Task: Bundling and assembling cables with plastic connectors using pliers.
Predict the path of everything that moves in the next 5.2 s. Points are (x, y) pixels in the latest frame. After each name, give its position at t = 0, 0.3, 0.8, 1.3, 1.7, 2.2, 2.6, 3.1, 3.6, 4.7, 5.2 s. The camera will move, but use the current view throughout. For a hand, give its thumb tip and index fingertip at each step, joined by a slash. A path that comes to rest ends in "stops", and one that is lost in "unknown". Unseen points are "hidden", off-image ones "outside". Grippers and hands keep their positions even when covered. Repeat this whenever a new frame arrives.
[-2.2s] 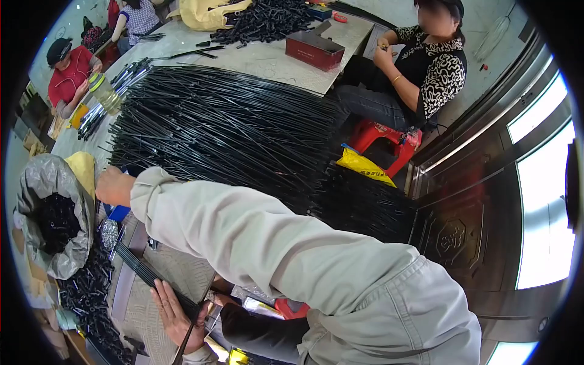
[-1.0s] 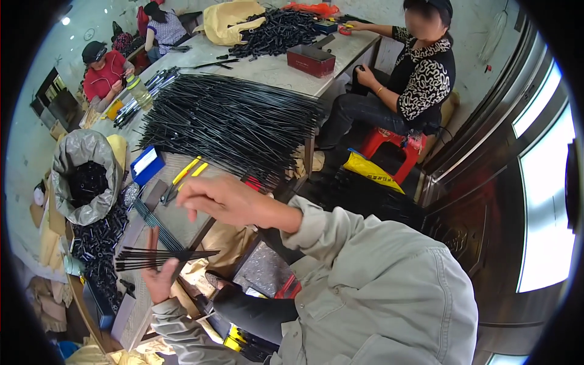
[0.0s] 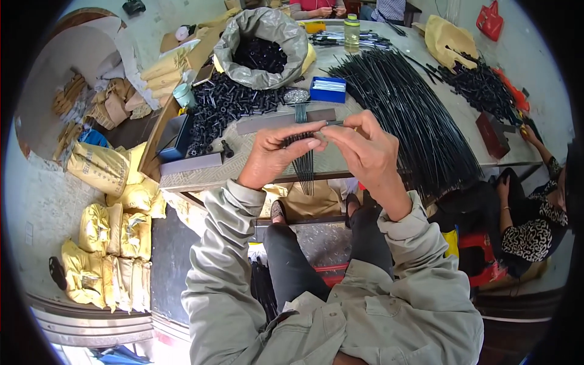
bundle of thin black ribs: (301, 146) (300, 149) (297, 147) (308, 146) (300, 150) (297, 152) (296, 155) (328, 181) (350, 236) (328, 246) (317, 243)
thin silver wire: (321, 130) (317, 132) (318, 133) (320, 135) (309, 135) (304, 137) hidden hidden hidden hidden hidden
left hand: (313, 144)/(321, 125) (311, 145)/(319, 128) (301, 152)/(301, 144) (316, 156)/(319, 135) (310, 155)/(313, 139) (310, 160)/(313, 137) (308, 166)/(310, 147) (319, 187)/(321, 173) (292, 195)/(272, 169) (330, 247)/(338, 242) (315, 230)/(328, 230)
right hand: (338, 138)/(331, 128) (332, 137)/(328, 129) (334, 144)/(339, 140) (341, 136)/(329, 127) (335, 139)/(328, 129) (331, 140)/(322, 129) (303, 157)/(290, 138) (349, 264)/(355, 251) (409, 293)/(407, 274) (330, 275)/(327, 274) (292, 174)/(277, 177)

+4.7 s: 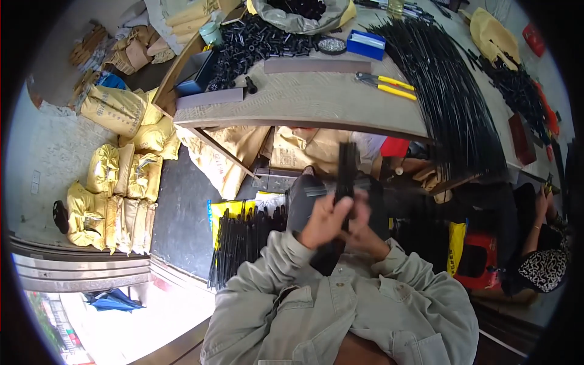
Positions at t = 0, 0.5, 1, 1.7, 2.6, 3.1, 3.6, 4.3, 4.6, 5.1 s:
bundle of thin black ribs: (343, 201) (334, 195) (322, 189) (324, 198) (355, 242) (357, 238) (359, 239) (362, 238) (363, 242) (363, 248)
thin silver wire: hidden hidden hidden hidden (375, 175) (372, 172) (376, 177) (378, 182) (382, 189) (387, 193)
short black plastic connector: hidden hidden hidden hidden (398, 178) (409, 166) (421, 152) (399, 147) (381, 163) (373, 171)
black plastic sleeve connector: hidden hidden hidden hidden (403, 181) (414, 172) (427, 161) (415, 158) (404, 159) (395, 158)
left hand: (348, 200)/(357, 197) (335, 180)/(347, 183) (328, 167)/(337, 171) (326, 169)/(332, 171) (376, 189)/(380, 181) (369, 183)/(370, 182) (359, 177)/(365, 184) (364, 189)/(362, 189) (368, 197)/(363, 190) (372, 201)/(366, 182)
right hand: (338, 235)/(335, 233) (322, 107)/(305, 109) (253, 73)/(258, 72) (281, 52)/(281, 43) (388, 180)/(391, 175) (389, 180)/(392, 177) (425, 145)/(418, 134) (405, 141)/(397, 132) (384, 154)/(376, 154) (372, 159)/(371, 158)

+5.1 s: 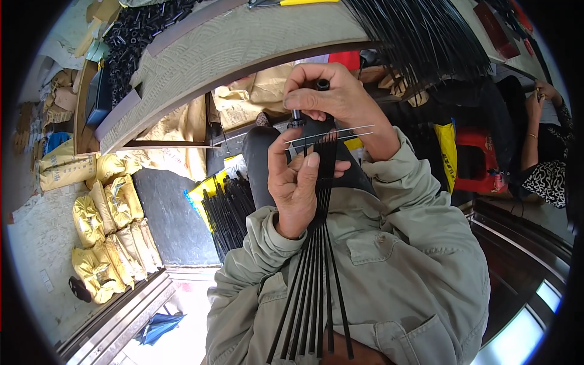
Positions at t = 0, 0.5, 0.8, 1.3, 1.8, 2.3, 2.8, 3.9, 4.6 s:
bundle of thin black ribs: (319, 219) (318, 217) (317, 218) (316, 218) (310, 215) (309, 212) (312, 211) (317, 225) (315, 220)
thin silver wire: (330, 136) (328, 134) (325, 132) (318, 132) (295, 128) (295, 127) (292, 132) (266, 142) (315, 138)
short black plastic connector: (297, 117) (295, 123) (293, 131) (290, 128) (268, 125) (270, 125) (268, 131) (251, 141) (303, 130)
black plastic sleeve connector: (322, 87) (318, 93) (317, 99) (324, 94) (325, 111) (326, 127) (326, 141) hidden (300, 110)
left hand: (312, 156)/(298, 131) (313, 151)/(297, 133) (308, 151)/(295, 142) (301, 152)/(292, 135) (281, 147)/(271, 133) (285, 148)/(275, 134) (276, 149)/(264, 137) (251, 162)/(252, 143) (297, 152)/(294, 134)
right hand: (287, 102)/(288, 99) (281, 112)/(290, 106) (283, 123)/(291, 116) (291, 113)/(290, 109) (311, 121)/(295, 119) (313, 122)/(308, 114) (290, 152)/(289, 149) (272, 162)/(271, 155) (268, 90)/(275, 104)

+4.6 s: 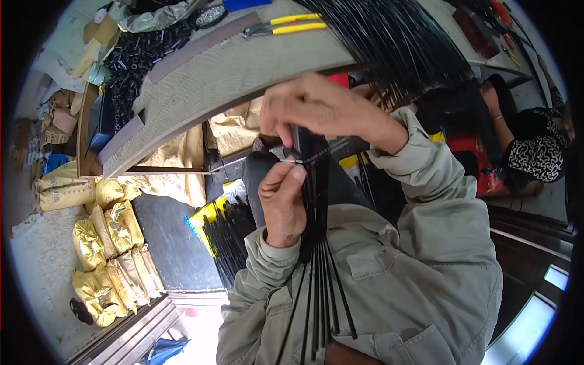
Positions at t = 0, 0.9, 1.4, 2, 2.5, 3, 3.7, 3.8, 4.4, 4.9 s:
bundle of thin black ribs: (317, 233) (314, 237) (313, 237) (314, 238) (315, 234) (319, 229) (229, 187) (220, 191) (211, 210) (207, 208)
thin silver wire: (312, 157) (298, 156) (285, 159) (296, 153) (267, 162) (263, 165) (280, 169) (258, 171) (239, 181) (238, 187)
short black plastic connector: (300, 151) (295, 153) (287, 154) (282, 162) (254, 170) (255, 178) hidden hidden hidden hidden
black plastic sleeve connector: (297, 132) (285, 122) (276, 126) (269, 133) (233, 146) (231, 151) (223, 152) (206, 161) (197, 181) (193, 184)
left hand: (296, 171)/(292, 154) (298, 167)/(291, 146) (290, 165)/(282, 152) (276, 172)/(278, 161) (244, 179)/(258, 156) (246, 185)/(258, 154) (251, 180)/(233, 157) (236, 185)/(224, 165) (229, 206)/(215, 181) (222, 205)/(210, 183)
right hand: (269, 115)/(274, 128) (290, 142)/(254, 102) (276, 137)/(254, 101) (289, 165)/(301, 110) (274, 174)/(273, 173) (270, 177)/(264, 181) (267, 181)/(270, 168) (258, 185)/(260, 174) (244, 200)/(243, 187) (242, 201)/(239, 187)

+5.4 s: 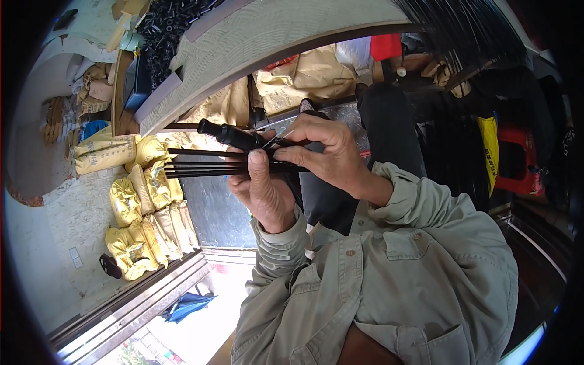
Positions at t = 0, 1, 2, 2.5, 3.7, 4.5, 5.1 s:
bundle of thin black ribs: (239, 164) (267, 132) (269, 158) (275, 191) (281, 142) (286, 152) (305, 151)
thin silver wire: (274, 141) hidden (288, 153) (309, 174) hidden (324, 142) (335, 147)
black plastic sleeve connector: (226, 134) hidden (244, 148) hidden (236, 123) (266, 125) (314, 139)
yellow-handled pliers: outside outside outside outside outside (380, 70) (396, 115)
left hand: (257, 156)/(246, 137) (294, 148)/(278, 121) (274, 157)/(261, 139) (315, 190)/(303, 167) (299, 129)/(293, 128) (326, 137)/(316, 128) (335, 149)/(321, 139)
right hand: (282, 159)/(281, 144) (301, 157)/(308, 145) (297, 168)/(312, 149) (304, 186)/(307, 153) outside (412, 85)/(395, 59) (398, 91)/(394, 93)

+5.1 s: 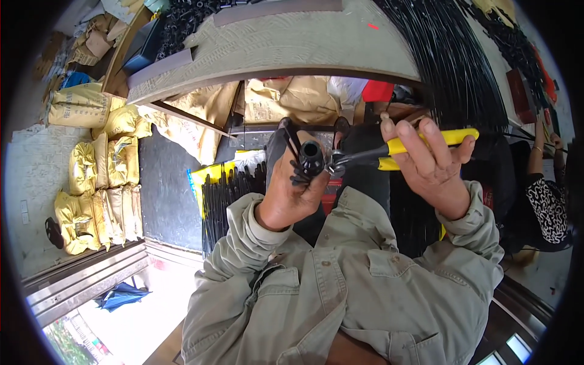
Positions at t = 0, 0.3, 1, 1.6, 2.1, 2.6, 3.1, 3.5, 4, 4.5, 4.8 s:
bundle of thin black ribs: (299, 164) (290, 170) (269, 216) (272, 216) (290, 200) (282, 167) (268, 180) (269, 180) (288, 193) (289, 188) (296, 184)
black plastic sleeve connector: (311, 155) (301, 159) (274, 206) (279, 210) (308, 181) (289, 153) (277, 163) (279, 161) (305, 176) (302, 171) (308, 169)
yellow-handled pliers: (388, 152) (376, 166) (397, 215) (413, 222) (372, 178) (402, 167) (385, 164) (388, 167) (373, 165) (355, 173) (362, 170)
left hand: (326, 169)/(319, 157) (318, 171)/(312, 161) (313, 232)/(311, 187) (306, 230)/(308, 189) (343, 217)/(336, 167) (326, 179)/(315, 143) (320, 182)/(311, 148) (321, 182)/(312, 150) (342, 203)/(327, 150) (333, 204)/(325, 157) (336, 203)/(329, 157)
right hand: (392, 133)/(391, 135) (382, 147)/(382, 148) (378, 231)/(370, 208) (384, 231)/(378, 211) (391, 188)/(382, 170) (387, 179)/(384, 163) (380, 173)/(375, 158) (379, 177)/(378, 162) (387, 172)/(380, 146) (373, 182)/(366, 163) (379, 172)/(377, 154)

